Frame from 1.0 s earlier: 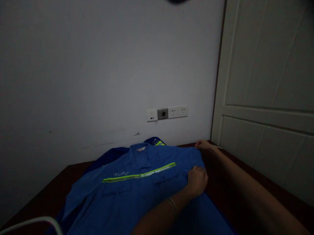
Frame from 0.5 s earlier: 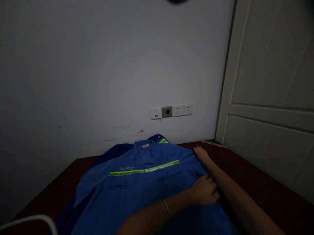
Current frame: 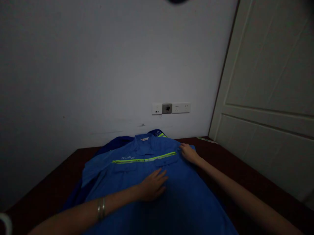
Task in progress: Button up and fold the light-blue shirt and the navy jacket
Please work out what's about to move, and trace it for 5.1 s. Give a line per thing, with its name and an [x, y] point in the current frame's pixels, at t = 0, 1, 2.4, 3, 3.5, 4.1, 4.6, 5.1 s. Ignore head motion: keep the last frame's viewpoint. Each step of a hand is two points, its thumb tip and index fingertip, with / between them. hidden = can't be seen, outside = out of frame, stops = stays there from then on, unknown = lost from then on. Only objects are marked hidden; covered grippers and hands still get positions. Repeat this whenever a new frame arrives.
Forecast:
light-blue shirt: [147, 176] [147, 176] [147, 176] [147, 183] [147, 182] stops
left hand: [164, 189]/[169, 178] [108, 198]/[118, 189] [78, 170]/[75, 177] [87, 164]/[86, 170] unknown
right hand: [182, 150]/[179, 148] [176, 168]/[172, 164] [196, 193]/[192, 181] [200, 192]/[193, 182] [196, 187]/[190, 180] [161, 173]/[155, 166] [140, 162]/[137, 157] [135, 152]/[134, 151]

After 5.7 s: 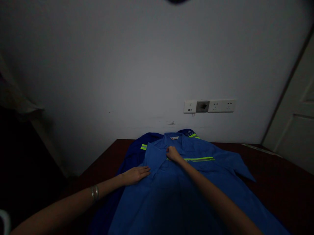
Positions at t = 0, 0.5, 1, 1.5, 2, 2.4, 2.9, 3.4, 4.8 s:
left hand: [144, 177]/[152, 174] [139, 155]/[142, 154] [145, 144]/[146, 145] [143, 166]/[140, 169] [143, 169]/[139, 171] [139, 166]/[138, 168] [138, 168]/[138, 165] [148, 187]/[151, 172] [239, 190]/[235, 183]
right hand: [169, 154]/[167, 152] [150, 169]/[150, 167] [145, 161]/[144, 162] [149, 144]/[146, 145] [151, 143]/[150, 145] [153, 141]/[151, 143] [152, 141]/[149, 141] [147, 165]/[147, 156] [255, 155]/[248, 151]

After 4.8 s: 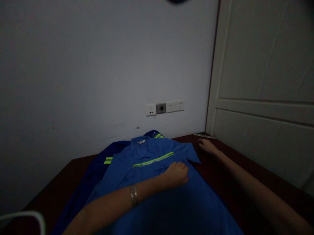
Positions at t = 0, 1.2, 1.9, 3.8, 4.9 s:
left hand: [187, 179]/[185, 173] [194, 156]/[197, 156] [190, 153]/[191, 151] [176, 174]/[177, 181] [187, 169]/[188, 164]
right hand: [199, 144]/[196, 141] [194, 140]/[195, 143] [191, 145]/[192, 145] [171, 140]/[172, 144] [164, 143]/[163, 138]

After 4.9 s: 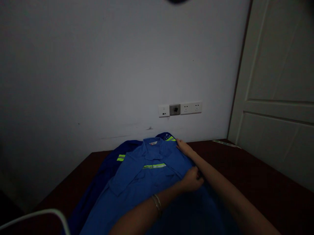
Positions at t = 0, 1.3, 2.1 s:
light-blue shirt: [156, 185] [155, 186] [156, 193]
left hand: [203, 179]/[204, 173] [182, 185]/[181, 172] [170, 178]/[169, 167]
right hand: [177, 146]/[176, 141] [179, 144]/[179, 144] [191, 165]/[194, 166]

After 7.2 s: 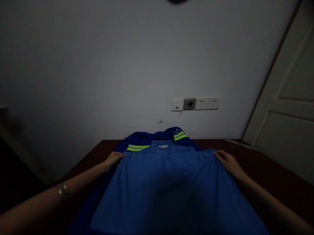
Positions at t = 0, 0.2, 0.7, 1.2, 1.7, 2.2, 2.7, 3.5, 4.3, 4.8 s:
light-blue shirt: [169, 185] [169, 181] [166, 178] [166, 178] [166, 179] [166, 178] [166, 181] stops
right hand: [213, 153]/[211, 153] [208, 147]/[207, 148] [200, 150]/[203, 151] [235, 185]/[235, 185] [240, 199]/[239, 197] [241, 200]/[238, 200] [246, 205]/[243, 204] [185, 166]/[183, 157] [190, 152]/[185, 147] [189, 155]/[183, 148]

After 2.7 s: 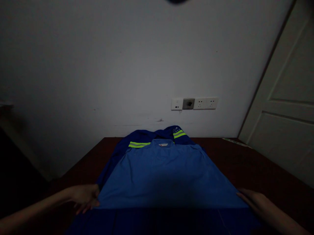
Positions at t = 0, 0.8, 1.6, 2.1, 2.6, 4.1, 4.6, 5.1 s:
left hand: [98, 206]/[89, 209] [139, 162]/[141, 155] [137, 153]/[139, 148] [133, 155]/[138, 150] unknown
right hand: [237, 194]/[235, 194] [184, 161]/[181, 153] [189, 148]/[184, 144] [187, 151]/[182, 146] [187, 152]/[182, 147] [188, 149]/[185, 146] stops

